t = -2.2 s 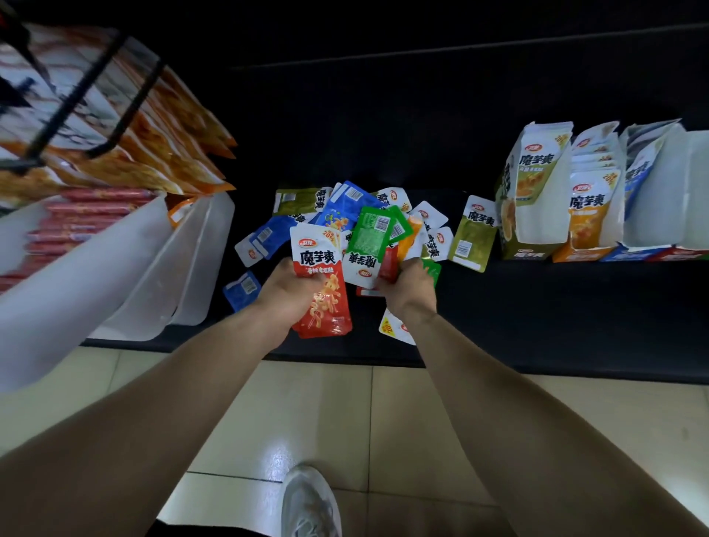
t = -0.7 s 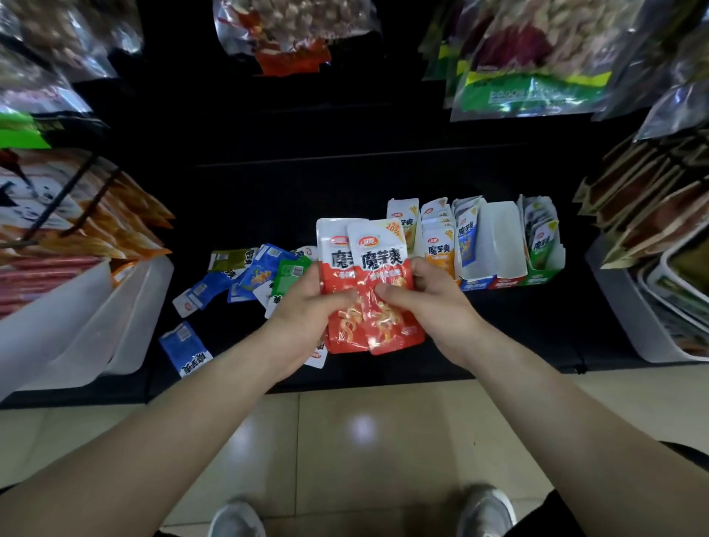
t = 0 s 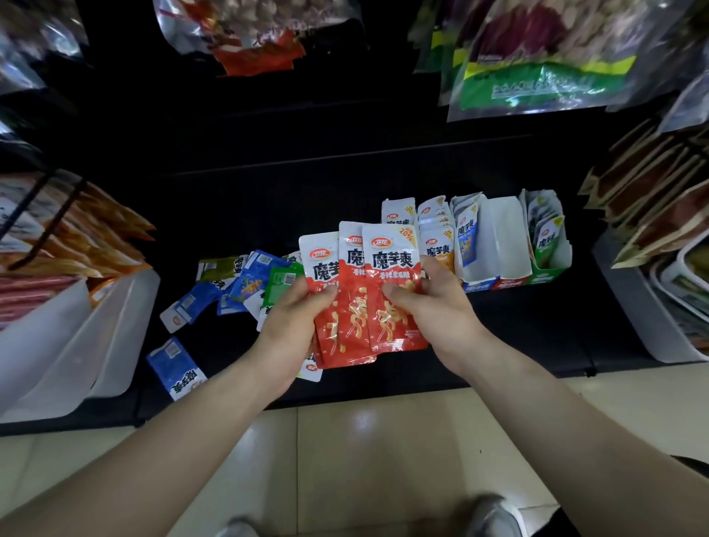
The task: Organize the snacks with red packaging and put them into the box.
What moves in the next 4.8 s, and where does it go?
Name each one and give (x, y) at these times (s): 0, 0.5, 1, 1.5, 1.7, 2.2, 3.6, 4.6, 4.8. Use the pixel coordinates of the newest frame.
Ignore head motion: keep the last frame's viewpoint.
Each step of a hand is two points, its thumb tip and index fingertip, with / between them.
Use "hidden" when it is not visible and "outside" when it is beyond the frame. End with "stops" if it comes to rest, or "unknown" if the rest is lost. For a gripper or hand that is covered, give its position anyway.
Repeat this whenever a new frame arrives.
bunch of red snack packets: (337, 299) (337, 305) (394, 318) (490, 260) (505, 219) (504, 204) (504, 219) stops
red snack packet: (394, 288) (384, 290) (410, 310) (508, 262) (524, 230) (522, 217) (508, 224) stops
left hand: (337, 288)/(340, 275) (343, 289)/(344, 279) (416, 312)/(410, 288) (513, 265)/(498, 248) (530, 236)/(502, 225) (527, 218)/(499, 208) (504, 208)/(498, 188) (264, 361)/(257, 330) (248, 394)/(245, 363)
right hand: (381, 283)/(389, 265) (375, 291)/(380, 265) (422, 289)/(422, 312) (555, 328)/(560, 338) (569, 339)/(570, 348) (562, 328)/(564, 337) (542, 321)/(544, 327) (375, 352)/(378, 325) (325, 369)/(327, 337)

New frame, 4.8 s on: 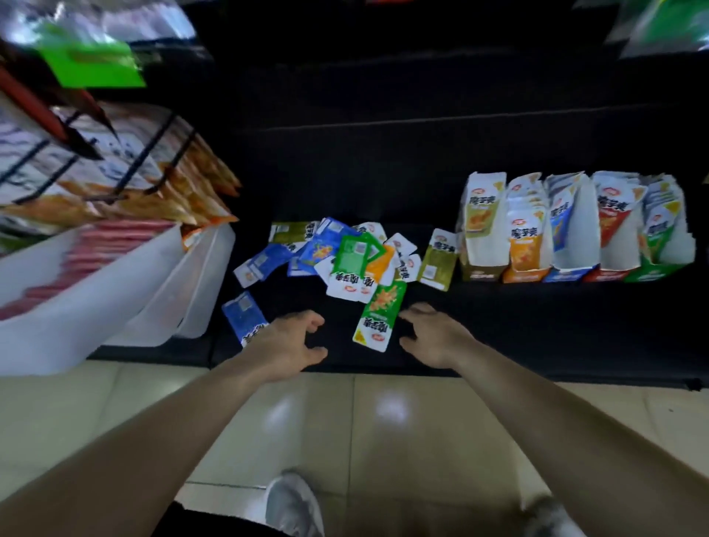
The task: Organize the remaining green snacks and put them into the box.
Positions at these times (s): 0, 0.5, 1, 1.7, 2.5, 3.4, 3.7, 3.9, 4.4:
green snack packet: (380, 314) (386, 341) (356, 322) (302, 293) (320, 293) (342, 299) hidden hidden hidden
green snack packet: (350, 267) (350, 267) (350, 267) (375, 304) (405, 315) (360, 322) (321, 310) (299, 307) (307, 301)
green snack packet: (372, 248) (372, 248) (372, 248) (372, 248) (372, 248) (372, 248) (359, 256) (364, 262) (380, 307)
left hand: (327, 349)/(322, 320) (336, 340)/(334, 316) (340, 328)/(329, 314) (305, 293)/(303, 287) (320, 292)/(320, 287) (343, 296)/(348, 305) (320, 307)/(316, 303) (300, 299)/(296, 297) (306, 296)/(303, 294)
right hand: (400, 337)/(401, 308) (395, 357)/(394, 326) (363, 321)/(359, 326) (375, 326)/(385, 310) (415, 337)/(414, 322) (362, 305)/(360, 284) (345, 268)/(355, 252) (353, 301)/(345, 262) (378, 318)/(379, 275)

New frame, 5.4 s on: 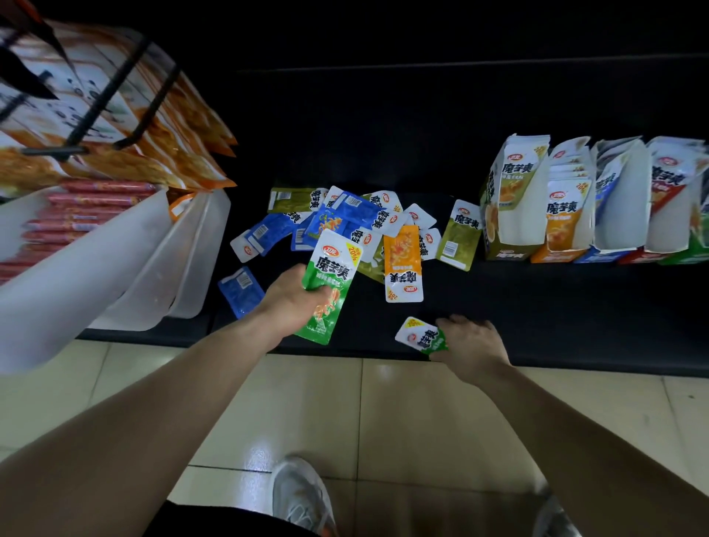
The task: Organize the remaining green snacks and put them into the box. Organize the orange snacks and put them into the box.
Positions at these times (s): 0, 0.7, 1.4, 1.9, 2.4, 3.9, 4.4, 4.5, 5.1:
green snack packet: (327, 287) (347, 290) (443, 257) (660, 239) outside outside stops
green snack packet: (432, 338) (339, 306) hidden hidden hidden hidden hidden hidden hidden
orange snack packet: (403, 264) (403, 264) (403, 264) (403, 264) (403, 264) (403, 264) (402, 270) (402, 298) (397, 336)
left hand: (331, 284)/(326, 280) (353, 288)/(346, 281) (452, 254)/(450, 240) (675, 245)/(668, 227) outside (403, 317)/(401, 287) (328, 335)/(325, 314) (333, 340)/(328, 316) (373, 336)/(368, 288)
right hand: (429, 351)/(438, 331) (350, 294)/(370, 301) (577, 306)/(579, 314) outside outside (531, 315)/(529, 296) (388, 321)/(392, 285) (395, 340)/(399, 314) (418, 334)/(415, 333)

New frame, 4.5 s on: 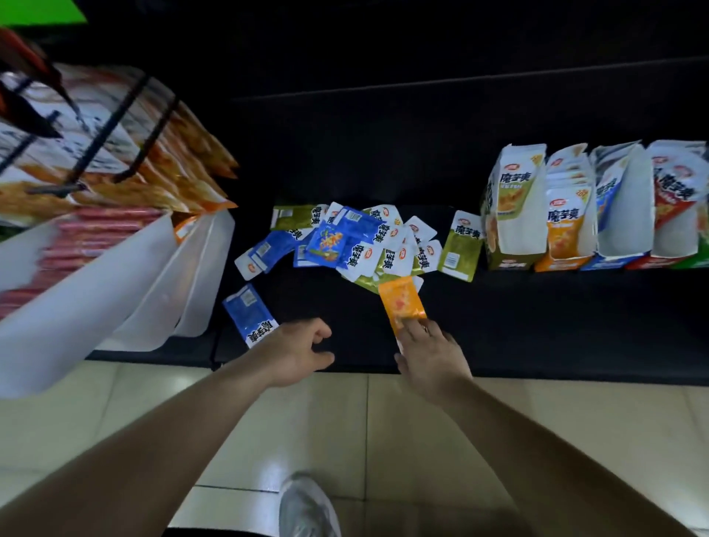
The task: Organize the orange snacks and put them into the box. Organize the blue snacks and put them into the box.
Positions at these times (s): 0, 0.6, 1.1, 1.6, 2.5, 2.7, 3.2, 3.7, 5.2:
orange snack packet: (404, 311) (400, 350) (320, 330) (308, 301) (261, 302) (265, 295) (464, 247) (586, 187) (567, 221)
blue snack packet: hidden hidden hidden (325, 249) (387, 256) (397, 256) (414, 254) (432, 251) (391, 262)
blue snack packet: hidden hidden (345, 253) (365, 279) (437, 286) (446, 290) hidden hidden (421, 304)
olive snack packet: (377, 283) (377, 283) (380, 287) (398, 284) hidden hidden hidden hidden (391, 320)
left hand: (333, 356)/(329, 332) (373, 351)/(367, 303) (321, 334)/(317, 333) (310, 303)/(308, 297) (263, 305)/(260, 295) (266, 299)/(265, 289) (464, 257)/(465, 254) (578, 198)/(578, 194) (394, 308)/(384, 267)
right hand: (397, 354)/(402, 327) (419, 348)/(417, 348) (375, 294)/(376, 254) (360, 341)/(351, 300) (363, 315)/(372, 264) (378, 325)/(379, 273) (608, 343)/(604, 309) (680, 329)/(673, 311) (459, 309)/(443, 294)

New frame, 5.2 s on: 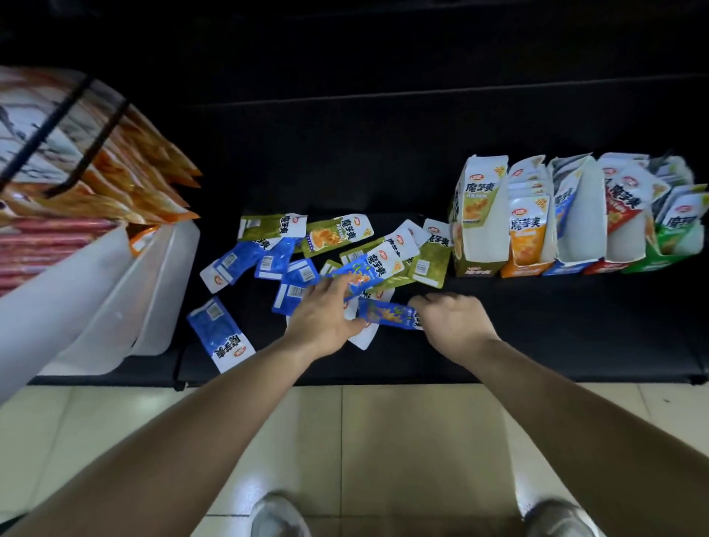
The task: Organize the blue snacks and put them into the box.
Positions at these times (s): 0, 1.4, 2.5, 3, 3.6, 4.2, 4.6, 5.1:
blue snack packet: (361, 272) (284, 326) (232, 343) (236, 331) (255, 325) (256, 331) hidden hidden
blue snack packet: (391, 314) (304, 331) (246, 335) (253, 332) (281, 346) hidden hidden hidden
blue snack packet: (297, 300) hidden (303, 306) (306, 316) (287, 326) (277, 326) (274, 332) (244, 339)
blue snack packet: (304, 276) (304, 276) (304, 276) (304, 276) (304, 276) (304, 276) (304, 276) (309, 293)
left hand: (365, 318)/(354, 277) (269, 350)/(277, 344) (236, 343)/(240, 340) (243, 340)/(243, 335) (269, 337)/(264, 324) (278, 319)/(271, 313) (283, 327)/(277, 319) (251, 329)/(246, 327)
right hand: (429, 318)/(414, 303) (312, 326)/(300, 312) (316, 324)/(320, 288) (339, 309)/(314, 302) (297, 308)/(316, 324) (291, 311)/(312, 330) (282, 322)/(288, 319) (300, 309)/(312, 273)

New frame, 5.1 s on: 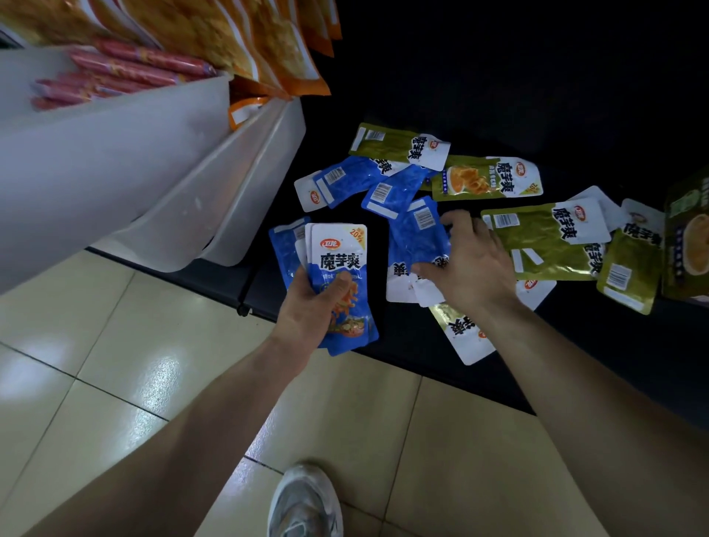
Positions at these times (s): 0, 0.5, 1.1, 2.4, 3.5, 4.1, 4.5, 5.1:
blue snack packet: (427, 249) (409, 272) (405, 270) (322, 292) (322, 292) hidden hidden hidden
blue snack packet: (402, 264) (402, 264) (402, 264) (399, 287) (343, 294) (551, 221) outside outside
left hand: (346, 273)/(337, 267) (344, 276)/(338, 271) (335, 271)/(328, 263) (329, 282)/(318, 272) (349, 282)/(338, 270) (602, 229)/(592, 190) outside outside
right hand: (413, 267)/(443, 224) (443, 294)/(422, 272) (410, 251)/(415, 248) (400, 320)/(405, 275) (357, 272)/(365, 286) (683, 275)/(687, 285) outside outside

